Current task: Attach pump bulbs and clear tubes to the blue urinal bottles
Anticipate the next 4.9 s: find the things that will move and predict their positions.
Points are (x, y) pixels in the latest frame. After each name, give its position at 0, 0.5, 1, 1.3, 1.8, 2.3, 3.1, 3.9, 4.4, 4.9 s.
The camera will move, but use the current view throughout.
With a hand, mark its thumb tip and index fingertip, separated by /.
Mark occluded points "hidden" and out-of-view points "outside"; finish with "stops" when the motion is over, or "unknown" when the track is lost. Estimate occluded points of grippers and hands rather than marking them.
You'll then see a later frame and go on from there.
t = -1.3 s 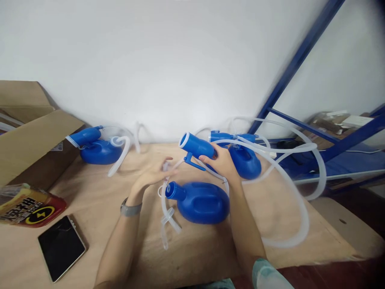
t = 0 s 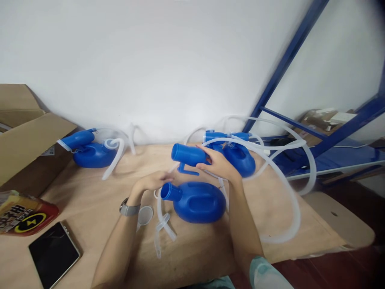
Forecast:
blue funnel cup with handle: (189, 156) (175, 161) (175, 162) (177, 164) (130, 170) (136, 182) (133, 184) (133, 184) (133, 184) (140, 183)
long clear tube: (269, 161) (261, 149) (245, 143) (250, 146) (266, 159) stops
small white ring: (158, 193) (158, 193) (158, 193) (158, 193) (158, 193) (158, 193) (151, 185) (162, 189) (175, 194) (175, 194)
left hand: (178, 179)/(172, 180) (177, 164)/(164, 149) (181, 165)/(163, 151) (184, 167)/(164, 154) (138, 164)/(122, 160) (131, 177)/(127, 172) (155, 186)/(156, 175) (186, 192)/(189, 183) (177, 184)/(178, 175) (142, 169)/(142, 162)
right hand: (194, 164)/(193, 145) (181, 174)/(179, 148) (180, 178)/(183, 152) (179, 177)/(192, 164) (187, 167)/(186, 162) (200, 195)/(197, 185) (210, 194)/(215, 193) (206, 195)/(206, 189) (207, 191)/(207, 187) (209, 187)/(209, 183)

